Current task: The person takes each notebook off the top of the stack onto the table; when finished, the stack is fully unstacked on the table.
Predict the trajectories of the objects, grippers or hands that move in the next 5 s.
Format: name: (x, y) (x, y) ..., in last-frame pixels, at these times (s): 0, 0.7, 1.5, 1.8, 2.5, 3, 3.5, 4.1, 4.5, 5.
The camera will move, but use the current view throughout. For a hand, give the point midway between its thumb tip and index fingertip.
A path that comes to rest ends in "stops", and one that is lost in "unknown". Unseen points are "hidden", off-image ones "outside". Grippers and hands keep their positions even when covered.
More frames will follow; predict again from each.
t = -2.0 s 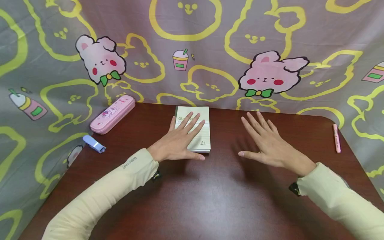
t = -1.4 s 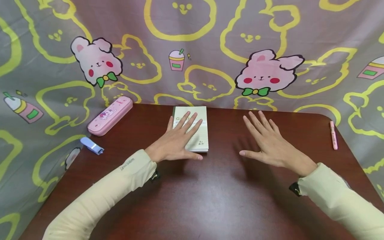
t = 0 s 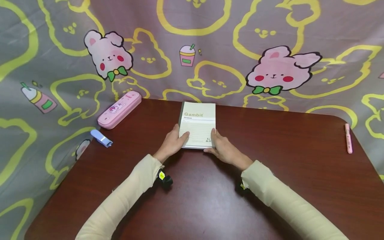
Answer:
beige Gambit notebook: (198, 124) (197, 121) (156, 115) (156, 118) (159, 125) stops
beige Gambit notebook: hidden hidden (195, 124) (195, 124) (195, 124) (195, 124) (195, 124) (199, 124) (200, 124) (208, 123)
left hand: (182, 127) (181, 122) (138, 121) (139, 123) (142, 128) (154, 129) (185, 135) stops
right hand: (208, 138) (208, 139) (208, 138) (208, 138) (208, 138) (209, 138) (207, 140) (211, 132) (213, 130) (221, 128)

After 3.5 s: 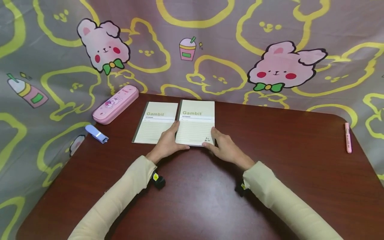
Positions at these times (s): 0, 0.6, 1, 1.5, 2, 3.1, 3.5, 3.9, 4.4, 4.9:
beige Gambit notebook: (196, 122) (199, 122) (200, 122) (208, 121) (227, 119) (244, 128) stops
right hand: (207, 139) (211, 131) (213, 128) (222, 126) (243, 125) (259, 134) (258, 139) (252, 138) (211, 127) (212, 127)

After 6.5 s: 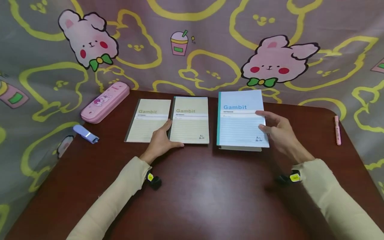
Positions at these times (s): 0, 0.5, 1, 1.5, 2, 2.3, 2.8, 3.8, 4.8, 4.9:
blue Gambit notebook: (242, 119) (288, 131) (300, 130) (292, 132) stops
beige Gambit notebook: (190, 119) (190, 119) (190, 119) (190, 119) (190, 119) (190, 119) (190, 119) (190, 118) (134, 168) (135, 169)
right hand: (258, 118) (304, 131) (317, 131) (307, 134) (294, 130) (232, 131) (198, 138) (200, 136) stops

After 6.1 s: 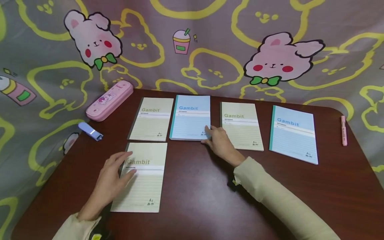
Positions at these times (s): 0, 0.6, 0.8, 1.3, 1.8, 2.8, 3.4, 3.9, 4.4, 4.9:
blue Gambit notebook: (191, 117) (191, 117) (191, 117) (195, 116) (195, 117) (219, 158) (200, 179) (190, 177) stops
left hand: (134, 162) (178, 128) stops
right hand: (202, 133) (203, 133) (201, 134) (206, 126) (206, 119) (234, 165) (215, 185) (203, 187) (201, 186) (204, 126)

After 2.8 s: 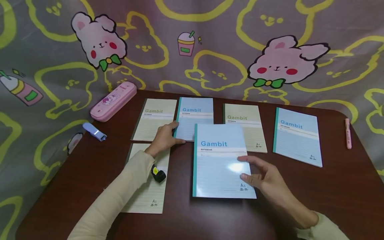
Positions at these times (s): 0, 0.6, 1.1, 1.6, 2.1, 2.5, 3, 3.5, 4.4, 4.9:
blue Gambit notebook: (223, 159) (203, 180) (193, 178) stops
blue Gambit notebook: (194, 118) (194, 118) (194, 118) (194, 118) (194, 118) (194, 118) (197, 119) (197, 118) (202, 114) (228, 128)
right hand: (238, 167) (219, 186) (206, 189) (205, 187) (207, 128) (204, 125) (209, 120) (209, 118) (217, 118) (245, 132)

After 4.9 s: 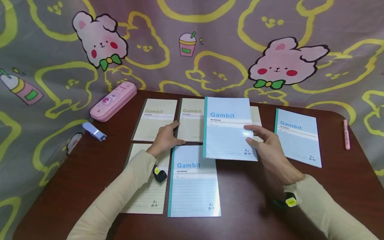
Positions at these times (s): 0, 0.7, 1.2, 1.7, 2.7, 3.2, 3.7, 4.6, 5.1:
blue Gambit notebook: (229, 128) (261, 163) (258, 187) (254, 190) (250, 189) stops
beige Gambit notebook: (193, 119) (193, 119) (193, 119) (193, 119) (193, 119) (193, 119) (199, 119) (209, 119) (244, 132)
right hand: (246, 133) (281, 170) (276, 195) (270, 198) (224, 128) (205, 127) (209, 122) (223, 123) (261, 139)

